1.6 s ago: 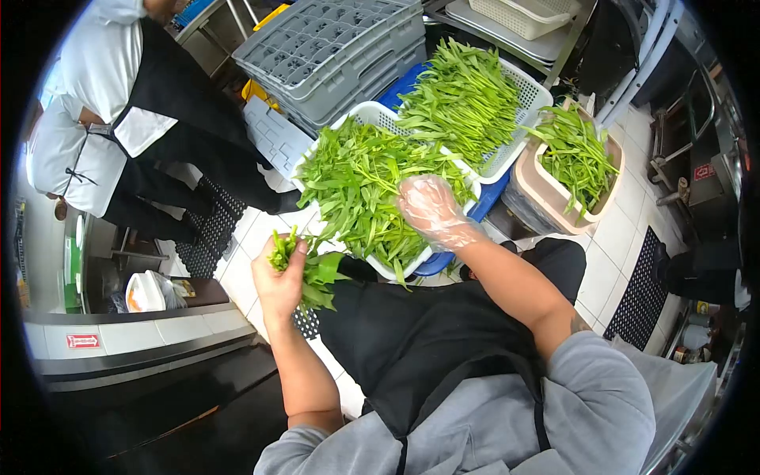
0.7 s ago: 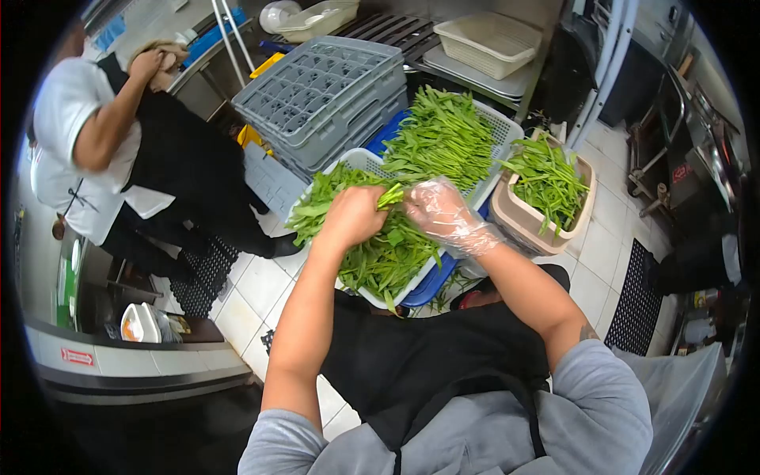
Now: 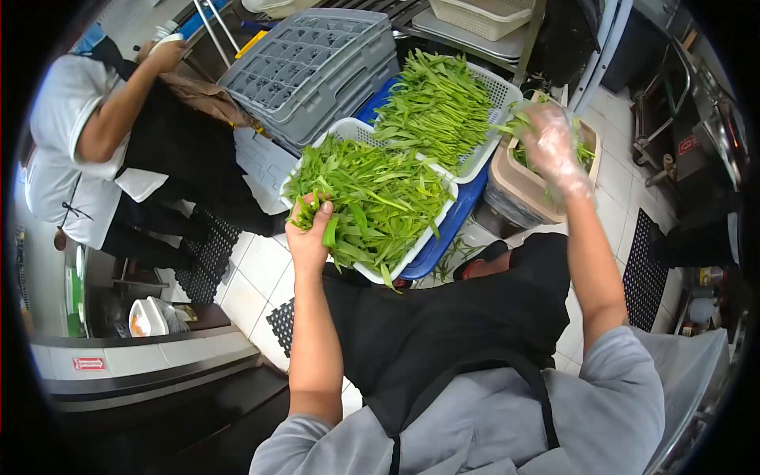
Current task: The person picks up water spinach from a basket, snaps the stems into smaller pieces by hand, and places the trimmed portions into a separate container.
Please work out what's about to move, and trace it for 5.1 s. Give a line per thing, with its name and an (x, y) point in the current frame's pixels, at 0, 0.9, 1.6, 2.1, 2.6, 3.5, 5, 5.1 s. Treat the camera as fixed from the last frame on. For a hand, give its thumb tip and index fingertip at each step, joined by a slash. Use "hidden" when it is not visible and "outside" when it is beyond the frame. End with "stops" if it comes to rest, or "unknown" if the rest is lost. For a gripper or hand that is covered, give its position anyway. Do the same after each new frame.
bunch of water spinach: (321, 218) (312, 190) (339, 201) (262, 264) (267, 272) (321, 179) (280, 270) (280, 268)
left hand: (327, 204)/(325, 197) (354, 181)/(347, 170) (378, 196)/(365, 189) (242, 248)/(231, 245) (251, 260)/(241, 258) (356, 173)/(354, 164) (272, 250)/(269, 236) (275, 251)/(271, 239)
right hand: (523, 127)/(524, 110) (426, 168)/(414, 165) (439, 178)/(441, 175) (532, 120)/(534, 106) (365, 165)/(365, 164) (412, 151)/(397, 143) (393, 142)/(384, 139) (366, 150)/(357, 150)

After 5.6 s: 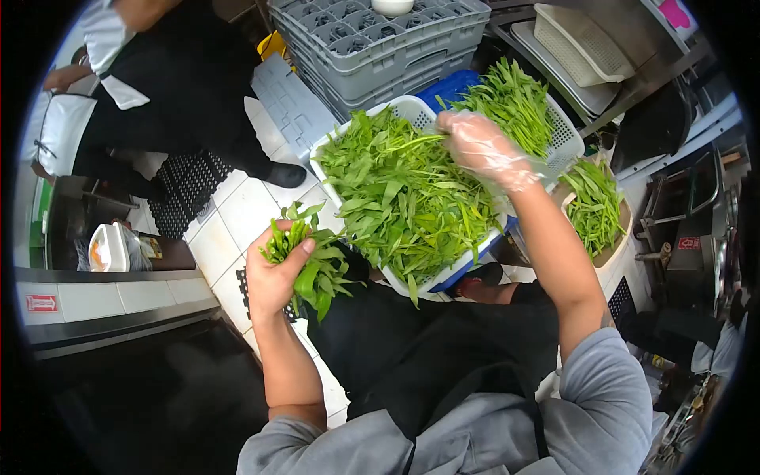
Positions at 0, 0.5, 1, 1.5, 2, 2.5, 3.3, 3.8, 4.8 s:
bunch of water spinach: (304, 256) (396, 202) (400, 199) (401, 246) (600, 176) (527, 108) (519, 121) (503, 127) hidden
white basket of aligned trimmed greens: (513, 123) (513, 123) (513, 123) (513, 123) (513, 123) (513, 123) (513, 123) (513, 123) (516, 144)
left hand: (310, 240)/(303, 228) (457, 211)/(450, 196) (455, 222)/(443, 202) (407, 201)/(399, 184) (639, 156)/(634, 140) (531, 154)/(540, 121) (531, 152)/(533, 126) (279, 197)/(283, 191) (304, 174)/(308, 172)
right hand: (450, 136)/(445, 130) (491, 200)/(479, 182) (485, 218)/(488, 213) (505, 221)/(513, 185) (533, 273)/(529, 263) (548, 266)/(541, 254) (541, 262)/(538, 253) (525, 215)/(529, 204) (485, 99)/(500, 96)

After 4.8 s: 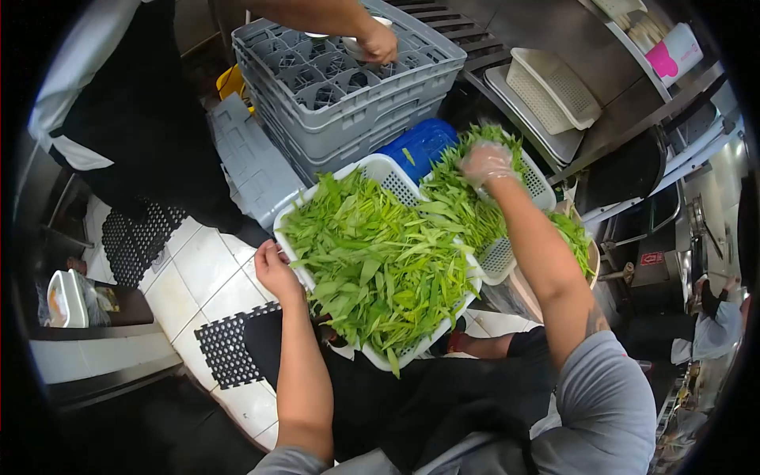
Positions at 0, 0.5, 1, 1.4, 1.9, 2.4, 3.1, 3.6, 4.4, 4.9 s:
bunch of water spinach: hidden hidden hidden hidden hidden hidden hidden hidden (417, 244) (387, 303)
left hand: (268, 243)/(272, 241) (272, 252)/(282, 251) (400, 279)/(395, 261) (362, 244)/(345, 228) (338, 225)/(323, 208) (339, 228)/(336, 201) (394, 308)/(395, 279) (419, 298)/(419, 289) (406, 213)/(408, 192) (416, 305)/(407, 291)
right hand: (460, 159)/(474, 153) (485, 302)/(490, 284) (454, 300)/(454, 277) (448, 277)/(443, 254) (373, 221)/(372, 206) (396, 227)/(382, 213) (471, 295)/(468, 275) (482, 299)/(484, 280) (458, 333)/(459, 315) (457, 316)/(456, 313)

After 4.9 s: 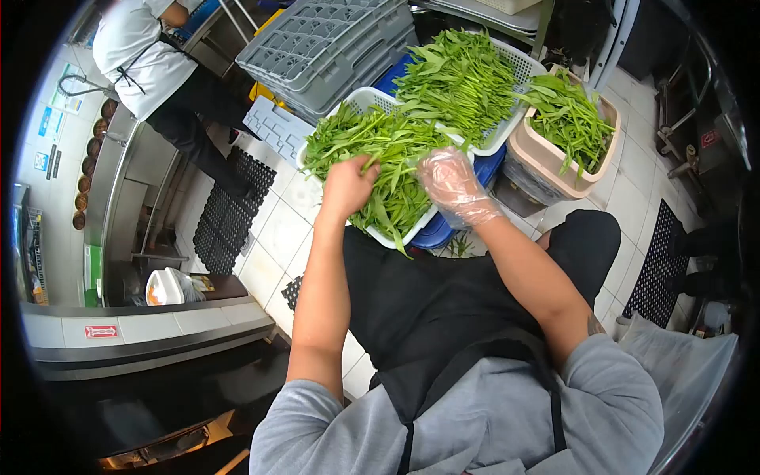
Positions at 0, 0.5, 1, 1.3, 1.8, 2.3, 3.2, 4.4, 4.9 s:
bunch of water spinach: (354, 171) (348, 163) (340, 160) (302, 176) (309, 201) (344, 140) (347, 134) (351, 143) (313, 119)
left hand: (377, 168)/(372, 161) (369, 165)/(366, 160) (362, 154)/(355, 149) (287, 158)/(293, 147) (306, 166)/(307, 158) (358, 135)/(359, 129) (381, 128)/(380, 126) (371, 144)/(371, 136) (327, 96)/(323, 92)
right hand: (424, 174)/(427, 173) (405, 161)/(400, 150) (413, 141)/(419, 141) (442, 112)/(438, 107) (569, 120)/(575, 107) (431, 211)/(429, 204) (421, 119)/(417, 115) (539, 142)/(539, 121) (451, 141)/(449, 122)

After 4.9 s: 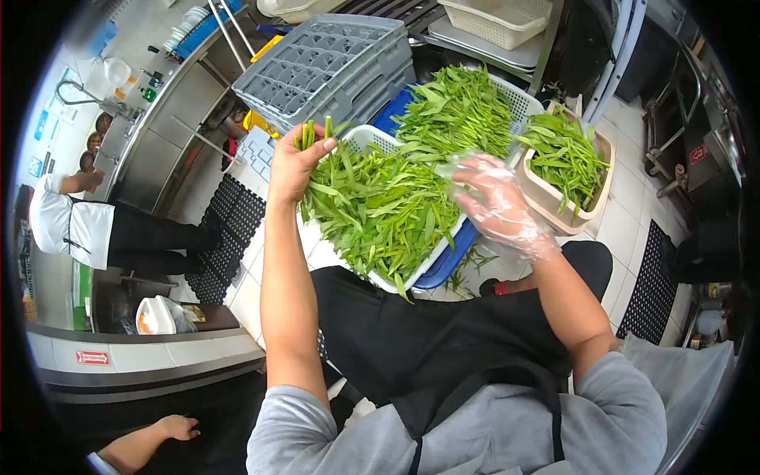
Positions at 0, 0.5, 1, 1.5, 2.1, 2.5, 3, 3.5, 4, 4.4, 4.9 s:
bunch of water spinach: (318, 166) (384, 196) (339, 196) (372, 207) (353, 228) (348, 218) (370, 192) (373, 197) (342, 234) (387, 221) (392, 223)
left hand: (333, 142)/(329, 138) (411, 197)/(404, 187) (347, 174)/(337, 165) (399, 208)/(393, 202) (351, 210)/(359, 199) (349, 186)/(351, 189) (391, 179)/(395, 157) (403, 187)/(403, 175) (342, 203)/(346, 198) (396, 185)/(402, 188) (404, 191)/(406, 189)
right hand: (460, 195)/(457, 174) (437, 194)/(436, 189) (586, 172)/(591, 158) (509, 221)/(512, 202) (428, 211)/(428, 208) (424, 166)/(428, 165) (429, 165)/(434, 161) (412, 166)/(417, 161) (436, 192)/(445, 194) (414, 203)/(424, 202) (417, 174)/(419, 174)

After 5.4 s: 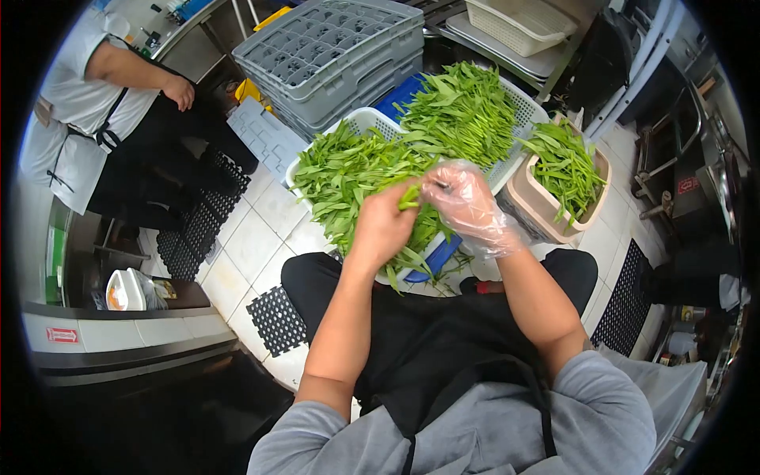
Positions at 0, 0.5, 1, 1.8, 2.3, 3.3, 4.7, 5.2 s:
bunch of water spinach: (392, 220) (274, 189) (270, 186) (282, 189) (281, 187) (357, 179) (388, 192) (376, 188)
left hand: (421, 202)/(416, 183) (258, 157)/(265, 163) (260, 156)/(266, 163) (268, 160)/(273, 164) (266, 157)/(270, 162) (361, 187)/(371, 162) (416, 189)/(400, 167) (390, 170)/(382, 159)
right hand: (423, 188)/(425, 186) (377, 139)/(377, 135) (368, 153)/(362, 148) (367, 160)/(362, 148) (403, 163)/(383, 149) (428, 197)/(427, 164) (430, 172)/(426, 171) (442, 171)/(432, 174)

